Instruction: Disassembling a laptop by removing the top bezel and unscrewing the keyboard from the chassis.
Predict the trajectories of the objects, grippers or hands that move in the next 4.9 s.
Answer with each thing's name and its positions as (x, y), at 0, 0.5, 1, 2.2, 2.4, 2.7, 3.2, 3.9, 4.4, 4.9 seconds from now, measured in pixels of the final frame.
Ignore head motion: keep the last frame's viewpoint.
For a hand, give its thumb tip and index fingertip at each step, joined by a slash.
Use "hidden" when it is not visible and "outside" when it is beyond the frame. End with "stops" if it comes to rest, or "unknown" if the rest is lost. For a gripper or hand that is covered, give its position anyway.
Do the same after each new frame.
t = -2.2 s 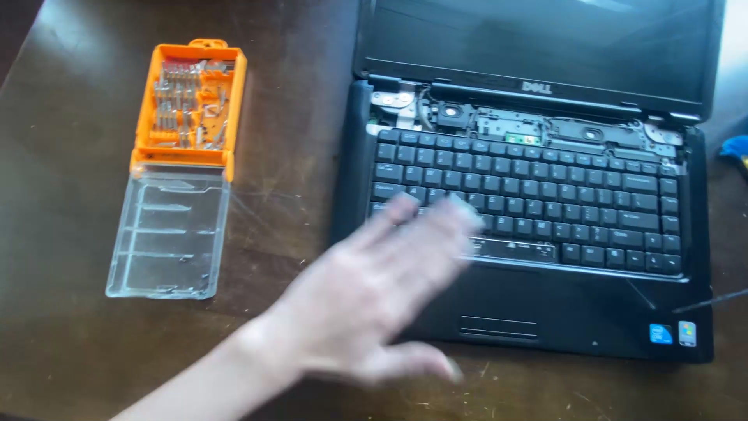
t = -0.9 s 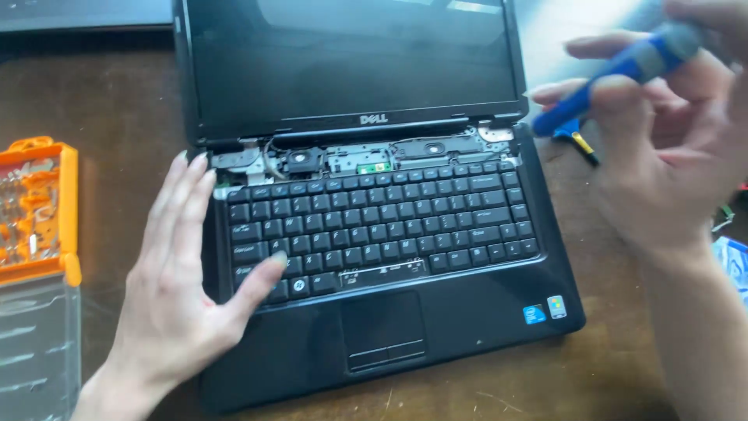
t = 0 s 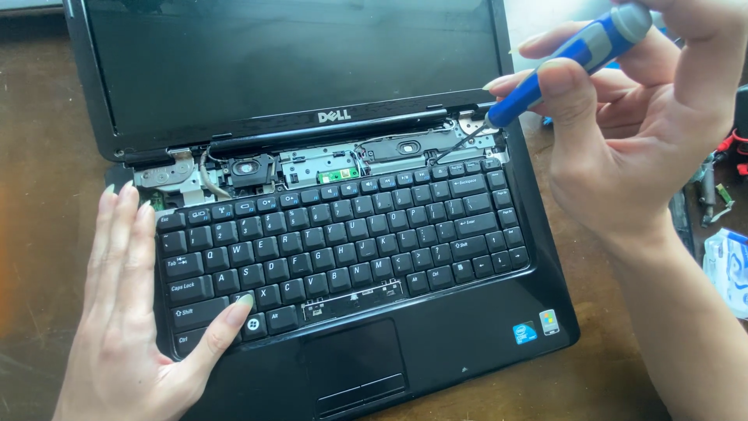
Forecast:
blue and gray screwdriver: (532, 90) (521, 93) (474, 93) (490, 100) (489, 93) (495, 89) (496, 99) (500, 98) (498, 95) (494, 92)
right hand: (535, 62)/outside (520, 75)/(593, 1) (461, 33)/(488, 31) (480, 42)/(499, 46) (495, 66)/(510, 17) (485, 13)/(522, 28) (481, 42)/(522, 31) (508, 63)/(533, 26) (520, 55)/(527, 15) (508, 52)/(529, 33)

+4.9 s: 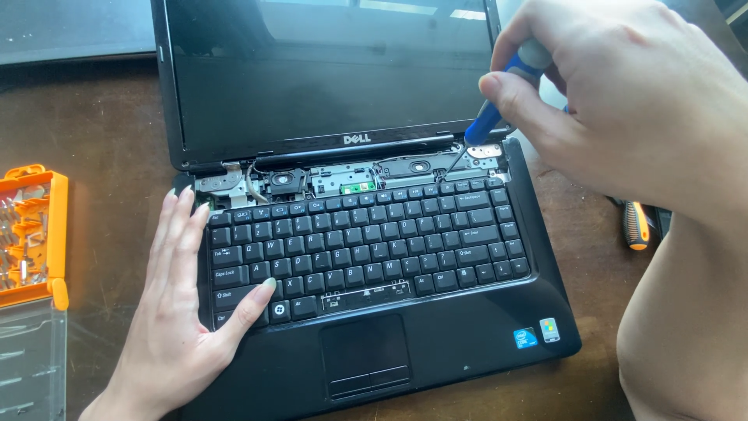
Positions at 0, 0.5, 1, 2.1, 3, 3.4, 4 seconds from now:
right hand: (495, 87)/(514, 73) (505, 79)/(505, 72) (520, 89)/(510, 77) (493, 61)/(508, 50) (502, 87)/(514, 59) (502, 76)/(514, 67) (481, 85)/(504, 69)

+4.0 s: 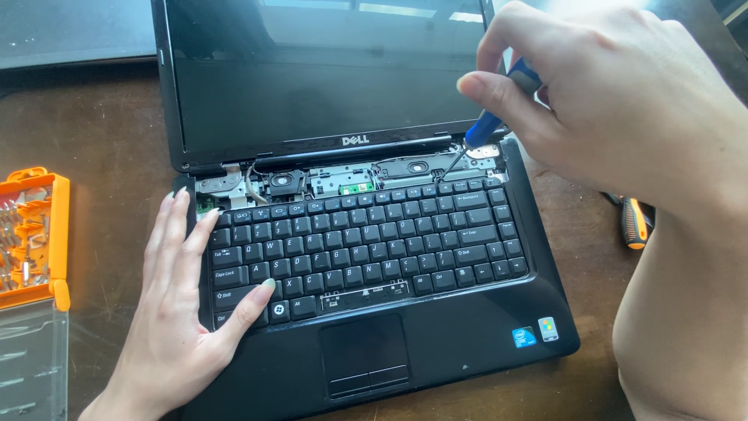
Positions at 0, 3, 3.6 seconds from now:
blue and gray screwdriver: (489, 122) (358, 95) (310, 125)
left hand: (264, 291)/(217, 208) outside outside
right hand: (476, 85)/(499, 68) (391, 66)/(386, 21) (332, 90)/(335, 46)

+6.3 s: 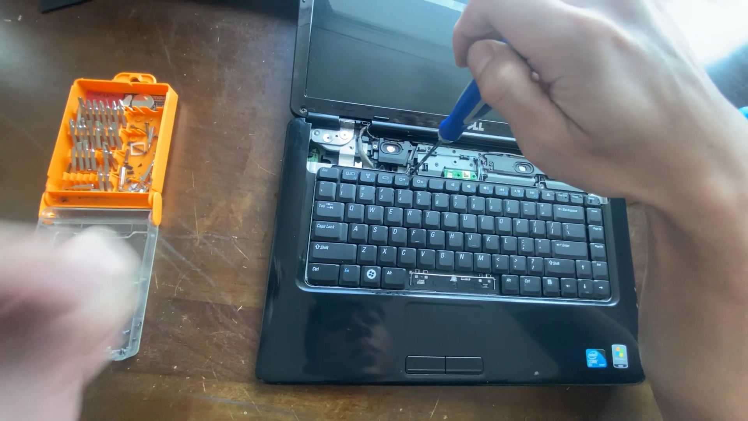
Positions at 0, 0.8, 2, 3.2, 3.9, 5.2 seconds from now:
blue and gray screwdriver: (463, 112) (446, 111) (464, 108) (455, 104) (462, 115) (459, 110)
left hand: (169, 223)/(195, 236) (425, 245)/(403, 164) (430, 245)/(406, 165) (429, 246)/(405, 165) (429, 248)/(404, 165) (423, 240)/(392, 162)
right hand: (491, 41)/(479, 69) (439, 71)/(457, 54) (446, 66)/(474, 53) (453, 70)/(472, 68) (477, 74)/(469, 71) (465, 62)/(472, 56)

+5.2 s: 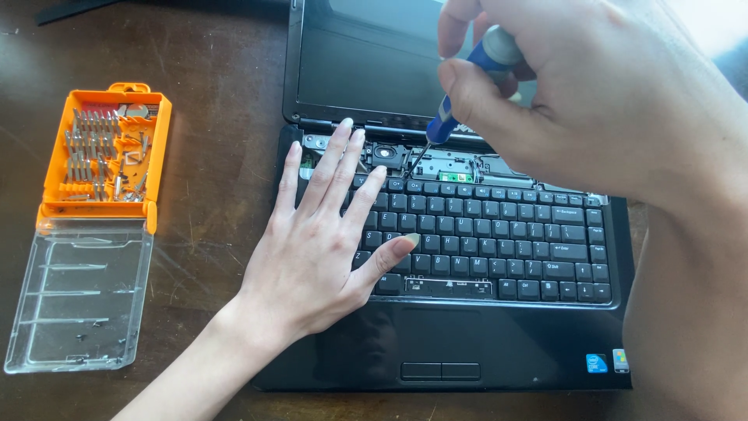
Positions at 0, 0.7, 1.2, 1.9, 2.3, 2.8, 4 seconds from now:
blue and gray screwdriver: (449, 115) (442, 112) (454, 108) (458, 101) (454, 109) (452, 108) (455, 114)
right hand: (453, 66)/(460, 60) (440, 65)/(457, 55) (448, 61)/(474, 57) (453, 54)/(486, 50) (446, 65)/(478, 57) (451, 68)/(471, 64) (444, 65)/(466, 56)

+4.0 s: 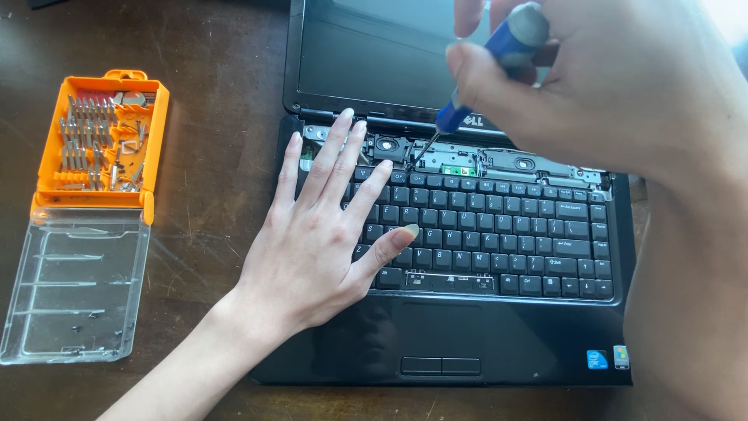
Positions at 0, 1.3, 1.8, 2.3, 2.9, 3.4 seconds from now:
blue and gray screwdriver: (460, 105) hidden hidden (701, 274) (700, 266) hidden
tiny black keyboard screw: (410, 167) (366, 195) (106, 316) hidden hidden hidden
left hand: (417, 238)/(393, 159) (370, 197)/(364, 196) (95, 326)/(86, 318) (116, 334)/(156, 287) (408, 277)/(375, 178) (413, 160)/(404, 161)

